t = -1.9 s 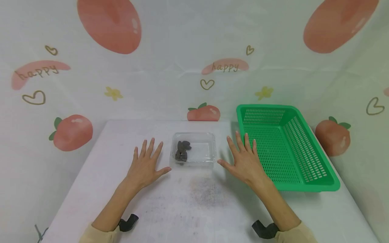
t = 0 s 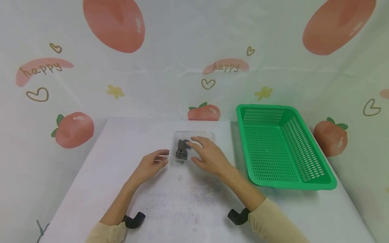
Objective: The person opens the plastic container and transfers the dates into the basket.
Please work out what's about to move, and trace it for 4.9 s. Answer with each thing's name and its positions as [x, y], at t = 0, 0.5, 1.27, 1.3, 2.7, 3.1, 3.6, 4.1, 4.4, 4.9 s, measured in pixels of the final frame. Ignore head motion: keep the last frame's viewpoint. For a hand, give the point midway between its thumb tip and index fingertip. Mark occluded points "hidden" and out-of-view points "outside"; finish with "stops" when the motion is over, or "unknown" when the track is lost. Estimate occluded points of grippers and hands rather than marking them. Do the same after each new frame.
right hand: [188, 151] [180, 153] [173, 157] [173, 157] [172, 155] [174, 150] [183, 144] [186, 144] [188, 141] [190, 131]

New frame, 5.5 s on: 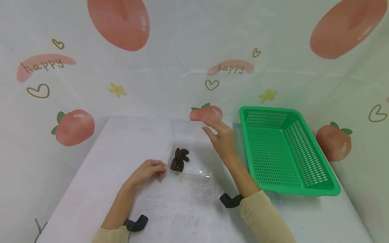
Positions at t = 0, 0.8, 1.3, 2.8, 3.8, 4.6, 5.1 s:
left hand: [164, 172] [167, 160] [170, 162] [174, 161] stops
right hand: [201, 124] [211, 121] [212, 126] [194, 141] [187, 153] [187, 159] [186, 155]

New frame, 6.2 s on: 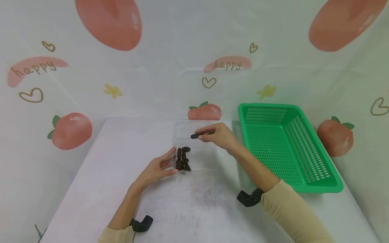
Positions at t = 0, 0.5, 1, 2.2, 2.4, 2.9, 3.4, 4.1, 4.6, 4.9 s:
dark brown date: [194, 136] [216, 122] [236, 112] [249, 122] [249, 125] stops
right hand: [196, 136] [218, 121] [238, 111] [253, 122] [252, 124] [250, 127] [250, 126] [248, 109] [233, 107] [221, 111]

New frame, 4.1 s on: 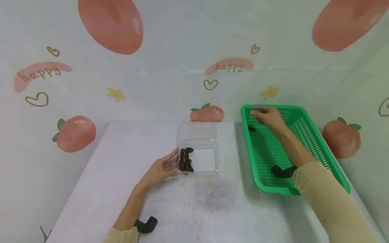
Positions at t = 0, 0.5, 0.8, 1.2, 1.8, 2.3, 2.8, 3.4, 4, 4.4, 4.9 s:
dark brown date: [186, 156] [186, 156] [186, 156] [186, 156] [186, 156] [186, 156] [186, 156] [186, 156] [186, 156] [188, 153] [194, 150]
right hand: [251, 111] [235, 109] [223, 113] [210, 124] [196, 141] [192, 150] [187, 153] [185, 156] [185, 157] [187, 155] [193, 151]

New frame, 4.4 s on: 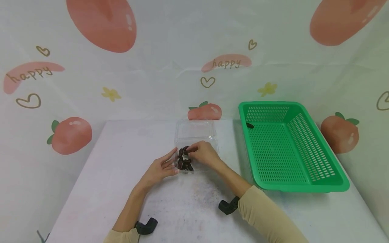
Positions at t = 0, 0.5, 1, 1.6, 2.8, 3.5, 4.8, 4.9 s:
dark brown date: [186, 153] [192, 149] [202, 144] [226, 126] [257, 119] [260, 120] [259, 124] [259, 124]
right hand: [186, 154] [191, 150] [202, 144] [227, 126] [260, 119] [263, 119] [262, 119] [261, 117]

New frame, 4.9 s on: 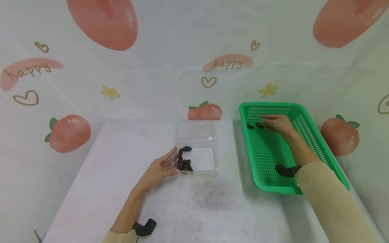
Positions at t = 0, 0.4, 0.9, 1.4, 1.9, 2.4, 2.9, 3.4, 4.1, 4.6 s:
right hand: [261, 118] [251, 112] [232, 120] [211, 132] [194, 144] [192, 148] [191, 150] [187, 151] [185, 152] [184, 151]

